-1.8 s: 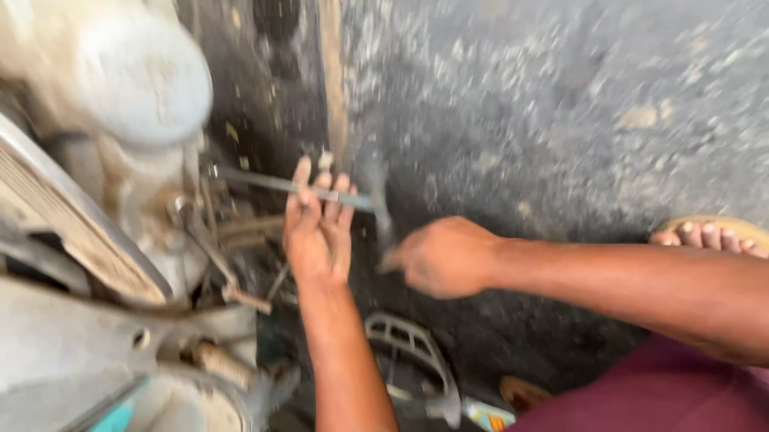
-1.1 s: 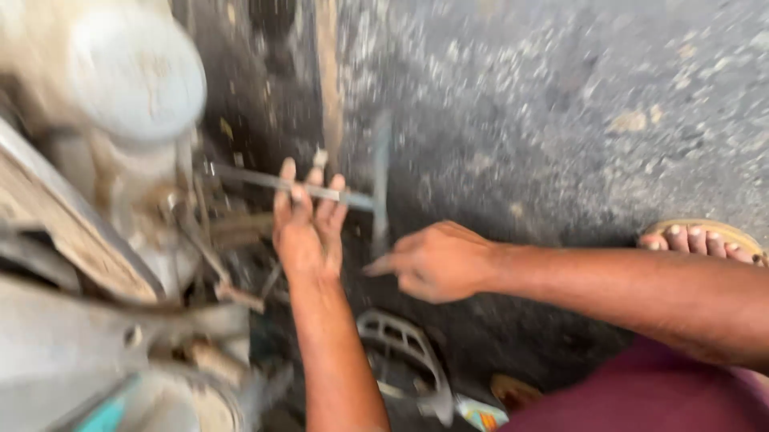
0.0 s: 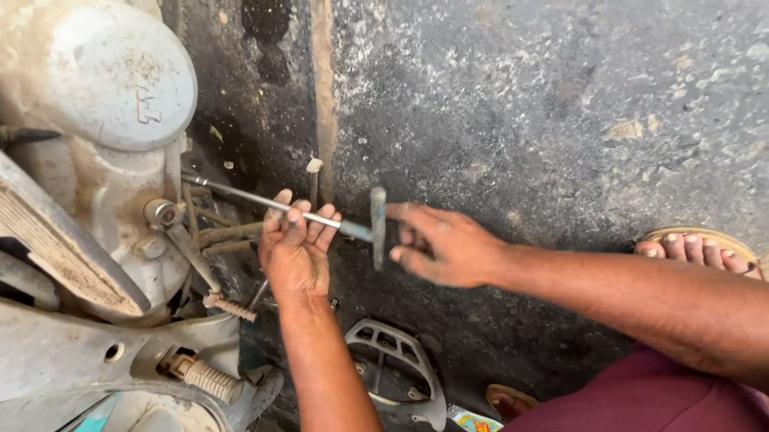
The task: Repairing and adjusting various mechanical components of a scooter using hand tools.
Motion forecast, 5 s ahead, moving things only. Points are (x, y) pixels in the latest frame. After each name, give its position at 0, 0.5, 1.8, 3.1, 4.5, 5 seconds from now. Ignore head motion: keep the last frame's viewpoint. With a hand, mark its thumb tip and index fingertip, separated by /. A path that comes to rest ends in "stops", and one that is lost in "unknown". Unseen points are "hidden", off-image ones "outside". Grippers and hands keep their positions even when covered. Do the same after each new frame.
T-handle socket wrench: (312, 217) (317, 201) (319, 207) (377, 315) (352, 348) (377, 177)
left hand: (293, 208)/(287, 194) (320, 192)/(319, 170) (297, 199)/(282, 177) (387, 318)/(387, 303) (360, 354)/(361, 341) (349, 162)/(345, 161)
right hand: (401, 250)/(386, 212) (383, 216)/(370, 187) (414, 247)/(388, 225) (303, 203)/(297, 188) (376, 206)/(368, 191) (464, 235)/(427, 181)

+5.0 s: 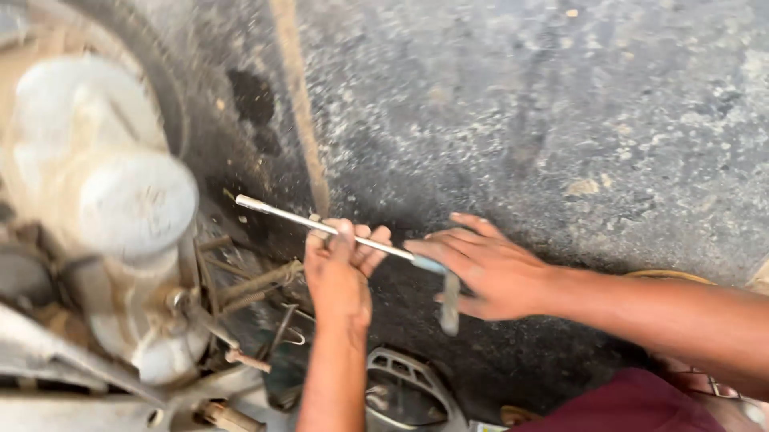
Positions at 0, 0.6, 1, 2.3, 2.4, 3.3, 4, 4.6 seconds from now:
T-handle socket wrench: (367, 242) (299, 222) (297, 236) (351, 171) (349, 174) (342, 172) stops
left hand: (344, 228)/(340, 225) (259, 212)/(245, 204) (259, 224)/(244, 219) (355, 173)/(365, 152) (355, 171)/(362, 150) (350, 169)/(351, 147) (342, 167)/(333, 148) (340, 165)/(323, 150)
right hand: (443, 293)/(408, 249) (353, 248)/(331, 220) (346, 261)/(325, 232) (439, 205)/(408, 166) (437, 235)/(399, 221) (428, 228)/(405, 212) (428, 217)/(412, 191) (421, 238)/(398, 235)

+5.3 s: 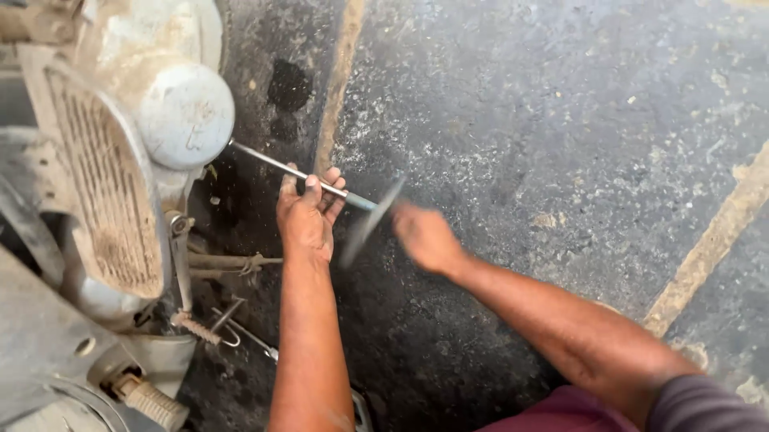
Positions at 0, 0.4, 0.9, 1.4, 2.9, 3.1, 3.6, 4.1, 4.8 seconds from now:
T-handle socket wrench: (321, 185) (323, 185) (331, 227) (383, 336) (352, 346) (367, 265) (335, 143) (317, 128) (355, 117)
left hand: (312, 174)/(292, 161) (308, 177)/(292, 163) (318, 214)/(318, 200) (390, 345)/(393, 338) (353, 343)/(357, 337) (378, 268)/(378, 263) (321, 125)/(296, 113) (295, 116)/(257, 108) (346, 143)/(370, 121)
right hand: (392, 246)/(363, 227) (400, 240)/(385, 220) (423, 259)/(423, 256) (357, 248)/(359, 250) (386, 240)/(390, 233) (445, 253)/(426, 238) (384, 190)/(369, 159) (358, 160)/(343, 139) (393, 141)/(367, 112)

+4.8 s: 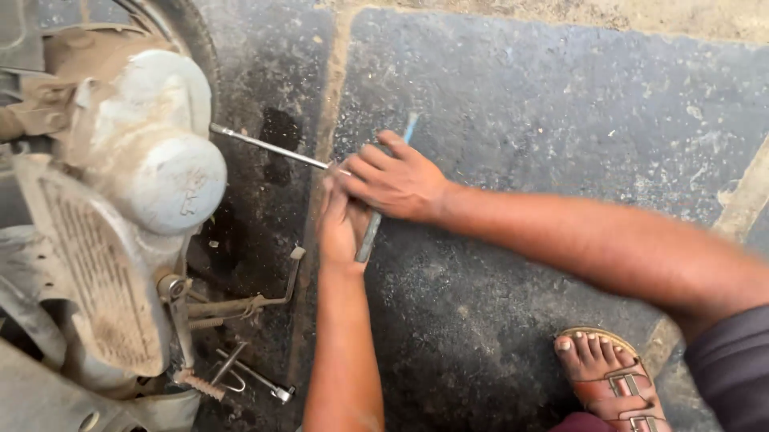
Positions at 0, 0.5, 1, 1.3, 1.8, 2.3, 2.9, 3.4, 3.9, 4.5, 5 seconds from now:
T-handle socket wrench: (322, 166) (326, 171) (327, 165) (317, 176) (324, 175) (319, 179) (321, 179) (354, 339) (376, 402) (391, 364) (324, 167)
left hand: (315, 189)/(339, 166) (334, 171)/(344, 154) (331, 166)/(331, 146) (324, 167)/(322, 146) (321, 167)/(315, 148) (319, 172)/(311, 152) (313, 174)/(303, 154) (360, 345)/(359, 324) (378, 421)/(379, 415) (399, 364)/(396, 365) (315, 158)/(278, 138)
right hand: (360, 190)/(333, 164) (399, 228)/(380, 207) (401, 219)/(383, 192) (409, 233)/(389, 211) (412, 221)/(402, 220) (401, 229)/(382, 218) (406, 230)/(390, 213) (388, 261)/(379, 248) (361, 277)/(365, 268) (430, 302)/(428, 284) (365, 216)/(367, 196)

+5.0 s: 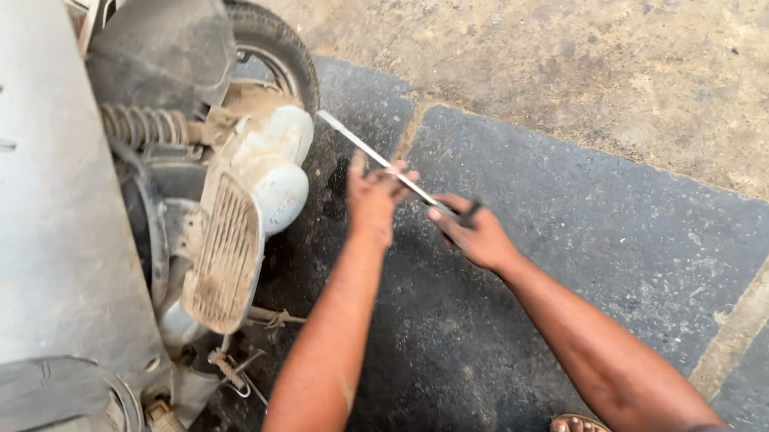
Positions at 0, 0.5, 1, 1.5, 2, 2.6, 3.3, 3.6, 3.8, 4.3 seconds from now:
T-handle socket wrench: (402, 178) (390, 138) (370, 195) (336, 201) (344, 204) (341, 220) (345, 201) stops
left hand: (398, 169)/(368, 152) (380, 128)/(344, 119) (360, 187)/(318, 161) (324, 198)/(283, 174) (331, 202)/(313, 182) (331, 241)/(367, 200) (348, 208)/(347, 172) (337, 198)/(343, 162) (344, 199)/(346, 165) (351, 191)/(344, 159)
right hand: (430, 217)/(430, 206) (423, 168)/(426, 154) (406, 255)/(392, 231) (380, 248)/(363, 228) (358, 258)/(355, 235) (387, 255)/(364, 224) (422, 288)/(400, 243) (434, 225)/(421, 219) (402, 234)/(402, 201) (407, 302)/(389, 281)

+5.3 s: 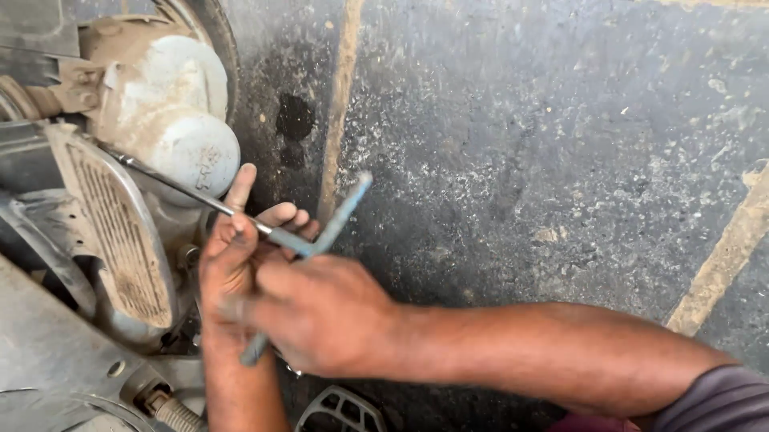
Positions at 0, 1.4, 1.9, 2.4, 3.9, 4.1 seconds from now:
T-handle socket wrench: (246, 221) (300, 246) (297, 244) (343, 251) (337, 319) (382, 331)
left hand: (238, 218)/(246, 169) (294, 255)/(308, 208) (271, 252)/(294, 203) (313, 253)/(330, 211) (354, 342)/(367, 333) (395, 360)/(405, 358)
right hand: (282, 302)/(259, 286) (369, 295)/(339, 276) (451, 253)/(438, 241) (522, 189)/(508, 158) (352, 222)/(344, 205) (326, 215)/(312, 207)

